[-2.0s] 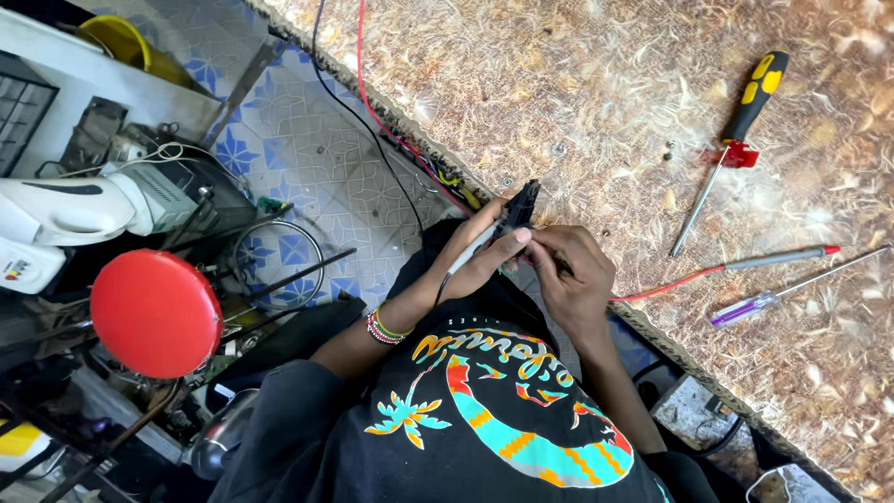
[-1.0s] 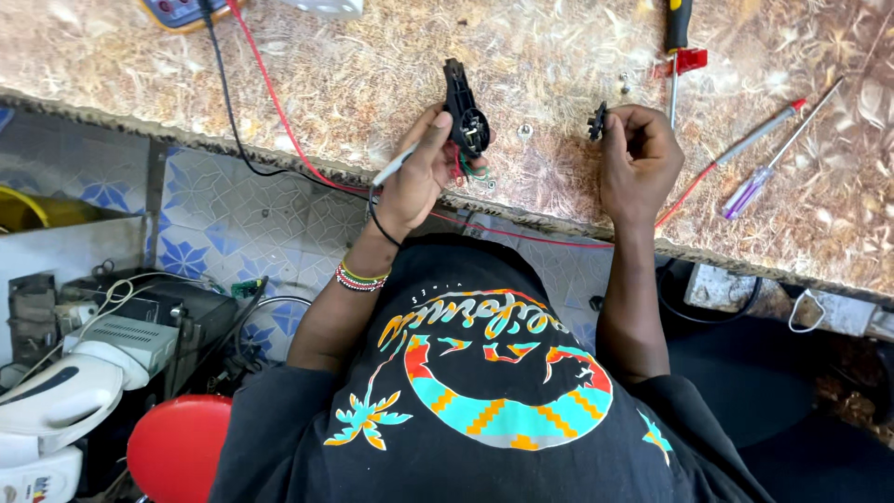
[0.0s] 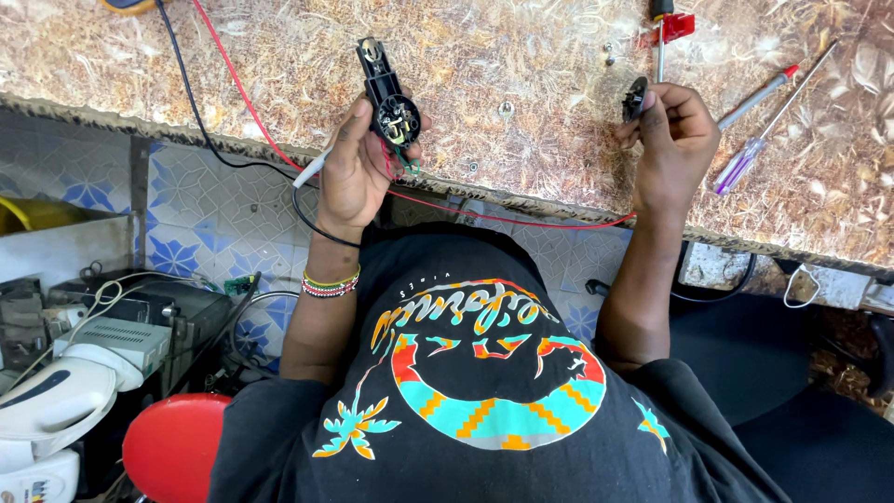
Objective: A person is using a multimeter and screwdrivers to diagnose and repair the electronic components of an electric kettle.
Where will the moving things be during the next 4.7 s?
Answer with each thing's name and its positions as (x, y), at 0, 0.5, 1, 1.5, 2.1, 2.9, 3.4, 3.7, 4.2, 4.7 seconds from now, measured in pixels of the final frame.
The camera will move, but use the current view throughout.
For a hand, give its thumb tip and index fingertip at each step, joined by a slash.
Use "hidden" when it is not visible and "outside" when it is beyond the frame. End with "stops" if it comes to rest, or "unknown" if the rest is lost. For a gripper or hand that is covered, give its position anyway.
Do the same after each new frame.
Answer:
black kettle switch assembly with exposed contacts: (388, 102) (388, 104) (390, 103) (392, 99) (393, 101) (407, 103) (448, 129) (465, 139) (466, 143) (478, 149)
round black cap: (634, 99) (635, 100) (636, 97) (641, 96) (633, 93) (608, 98) stops
grey multimeter probe with black lead: (311, 169) (310, 171) (311, 169) (312, 167) (313, 168) (323, 160) (362, 177) (372, 184) (371, 186) (385, 188)
left hand: (367, 106)/(401, 94) (366, 110)/(396, 97) (367, 108)/(395, 95) (367, 105)/(400, 94) (369, 106)/(400, 95) (383, 105)/(420, 94) (428, 134)/(466, 120) (446, 145)/(488, 133) (449, 151)/(486, 132) (461, 151)/(493, 128)
right hand: (649, 94)/(644, 93) (648, 94)/(645, 94) (648, 97)/(648, 96) (654, 97)/(654, 95) (639, 94)/(641, 96) (592, 193)/(599, 186) (560, 188)/(569, 180) (528, 197)/(542, 181) (525, 189)/(534, 169) (515, 192)/(525, 173)

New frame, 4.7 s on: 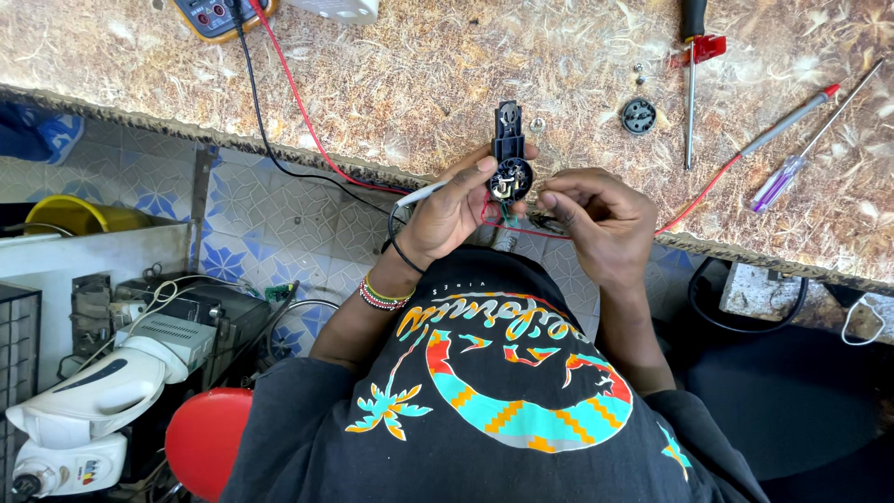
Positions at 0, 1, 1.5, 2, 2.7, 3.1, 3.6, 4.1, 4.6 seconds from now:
black kettle switch assembly with exposed contacts: (510, 159) (519, 156) (526, 159) (529, 154) (530, 155) (527, 154) (528, 151) (523, 142) (518, 138)
grey multimeter probe with black lead: (422, 193) (430, 190) (439, 193) (441, 197) (442, 195) (442, 193) (438, 192) (442, 191) (449, 194)
left hand: (494, 160)/(524, 141) (491, 156)/(512, 149) (502, 164)/(521, 153) (508, 173)/(516, 152) (507, 169)/(516, 151) (503, 167)/(515, 149) (500, 165)/(515, 149) (500, 170)/(513, 142) (508, 172)/(508, 138)
right hand: (543, 198)/(553, 181) (547, 188)/(547, 172) (549, 184)/(553, 168) (554, 174)/(553, 164) (528, 172)/(529, 157) (544, 165)/(542, 151) (565, 171)/(570, 153) (563, 170)/(566, 156) (540, 167)/(544, 157)

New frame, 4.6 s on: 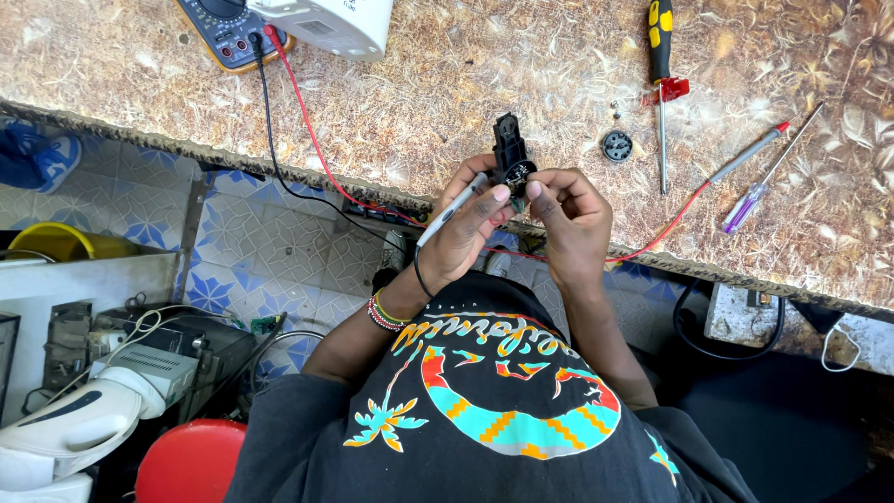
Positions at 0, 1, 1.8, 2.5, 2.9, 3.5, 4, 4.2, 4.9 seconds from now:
black kettle switch assembly with exposed contacts: (513, 161) (513, 165) (515, 167) (517, 165) (522, 160) (549, 142) stops
grey multimeter probe with black lead: (450, 211) (459, 221) (466, 224) (460, 212) (457, 215) (424, 133) (409, 128) (408, 149) (408, 149)
left hand: (504, 191)/(504, 161) (506, 201)/(502, 182) (510, 201)/(507, 182) (508, 179)/(510, 172) (496, 175)/(507, 168) (426, 88)/(411, 65) (375, 129)/(384, 92) (238, 211)/(244, 204) (271, 121)/(278, 125)
right hand: (533, 187)/(536, 179) (520, 191)/(530, 187) (526, 186)/(540, 186) (536, 182)/(548, 169) (507, 186)/(535, 147) (527, 164)/(565, 123) (419, 209)/(413, 173) (410, 197)/(408, 168) (406, 173)/(418, 141)

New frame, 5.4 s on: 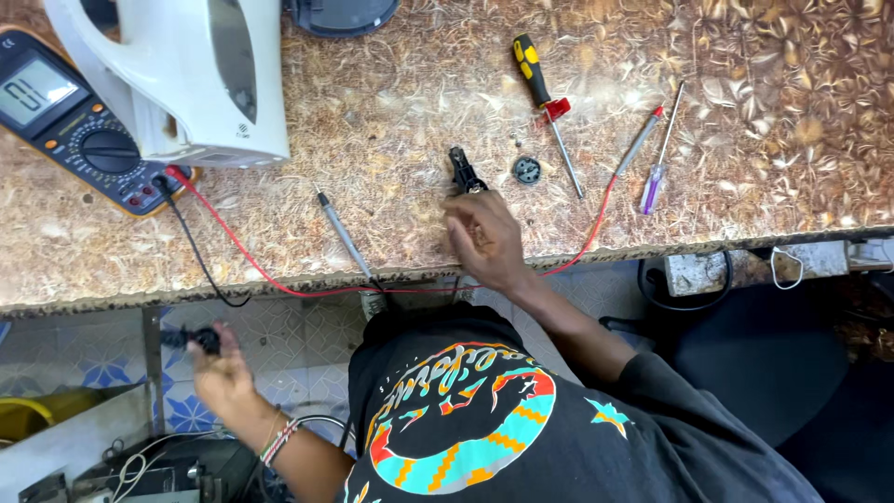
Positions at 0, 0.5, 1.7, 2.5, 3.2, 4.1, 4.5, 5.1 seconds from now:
black kettle switch assembly wrapped in wires: (193, 338) (228, 289) (260, 292) (269, 264) (241, 263) stops
purple-handled screwdriver: (659, 165) (668, 176) (441, 299) (434, 278) (383, 274) (385, 264) (407, 265) (381, 262)
left hand: (188, 344)/(195, 338) (259, 297)/(240, 273) (220, 293)/(290, 276) (233, 268)/(298, 256) (195, 269)/(269, 250) (205, 272)/(273, 252) (203, 274)/(272, 255) (197, 279)/(269, 260)
right hand: (447, 219)/(440, 203) (655, 184)/(671, 181) (442, 322)/(429, 299) (444, 281)/(411, 284) (409, 295)/(389, 290) (424, 275)/(384, 274) (422, 273)/(405, 298) (404, 269)/(382, 267)

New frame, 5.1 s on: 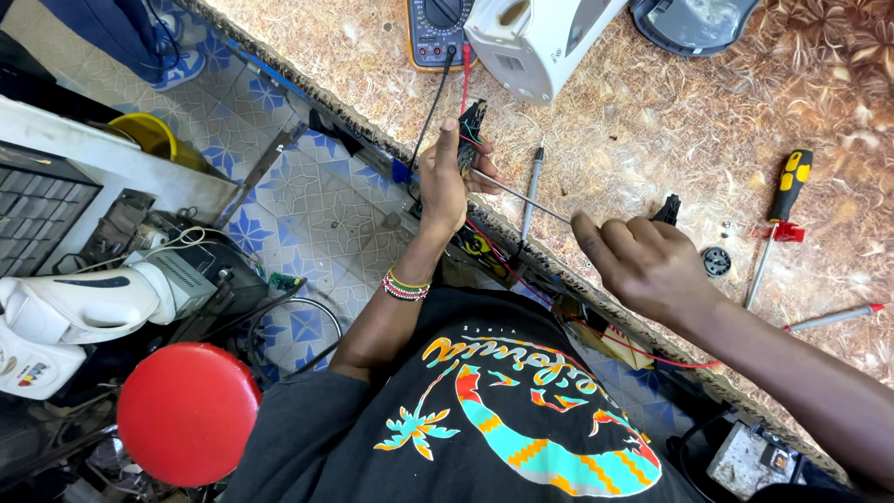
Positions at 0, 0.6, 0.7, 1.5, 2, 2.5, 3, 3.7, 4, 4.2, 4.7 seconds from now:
black kettle switch assembly wrapped in wires: (469, 138) (470, 143) (480, 150) (524, 189) (522, 179) (512, 168) (518, 157) (530, 150) (529, 148) (526, 143) (568, 125)
purple-handled screwdriver: (568, 221) (628, 231) (619, 233) (580, 211) (561, 226) (536, 234) (559, 206) (586, 189) (584, 200) (579, 191) (609, 182)
left hand: (444, 122)/(489, 152) (455, 126)/(494, 151) (464, 134)/(511, 154) (491, 178)/(533, 176) (483, 164)/(541, 177) (484, 157)/(533, 171) (480, 135)/(534, 153) (541, 189)/(540, 163) (545, 188)/(542, 158) (530, 180)/(529, 129) (559, 175)/(570, 129)
right hand: (601, 236)/(581, 221) (623, 256)/(616, 241) (605, 261)/(597, 250) (524, 231)/(538, 216) (521, 218)/(531, 215) (521, 209)/(522, 221) (518, 199)/(530, 186) (553, 203)/(558, 189) (570, 184)/(552, 182) (571, 179)/(548, 174) (593, 173)/(579, 162)

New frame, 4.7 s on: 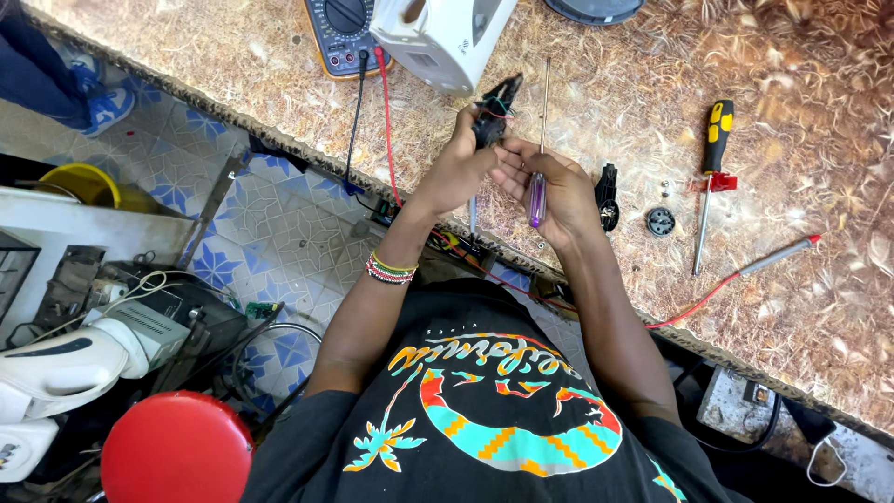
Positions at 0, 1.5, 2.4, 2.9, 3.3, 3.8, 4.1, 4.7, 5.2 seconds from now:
black kettle switch assembly with exposed contacts: (606, 200) (606, 200) (606, 200) (606, 200) (606, 200) (609, 203) (610, 202) (621, 203) (585, 211)
black kettle switch assembly wrapped in wires: (493, 112) (406, 106) stops
purple-handled screwdriver: (541, 162) (623, 226) (655, 276) (675, 239) (709, 253) (756, 271) (750, 256) (760, 252) (760, 252)
left hand: (491, 163)/(492, 116) (533, 235)/(543, 220) (597, 260)/(593, 263) (612, 227)/(597, 186) (591, 224)/(584, 184) (616, 207)/(592, 196) (620, 209)/(595, 208) (627, 204)/(603, 206) (600, 202)/(605, 198)
right hand: (523, 156)/(508, 147) (581, 236)/(582, 217) (606, 271)/(611, 267) (657, 242)/(651, 242) (681, 257)/(685, 252) (736, 279)/(755, 263) (737, 265)/(755, 247) (606, 250)/(657, 205) (564, 237)/(611, 210)

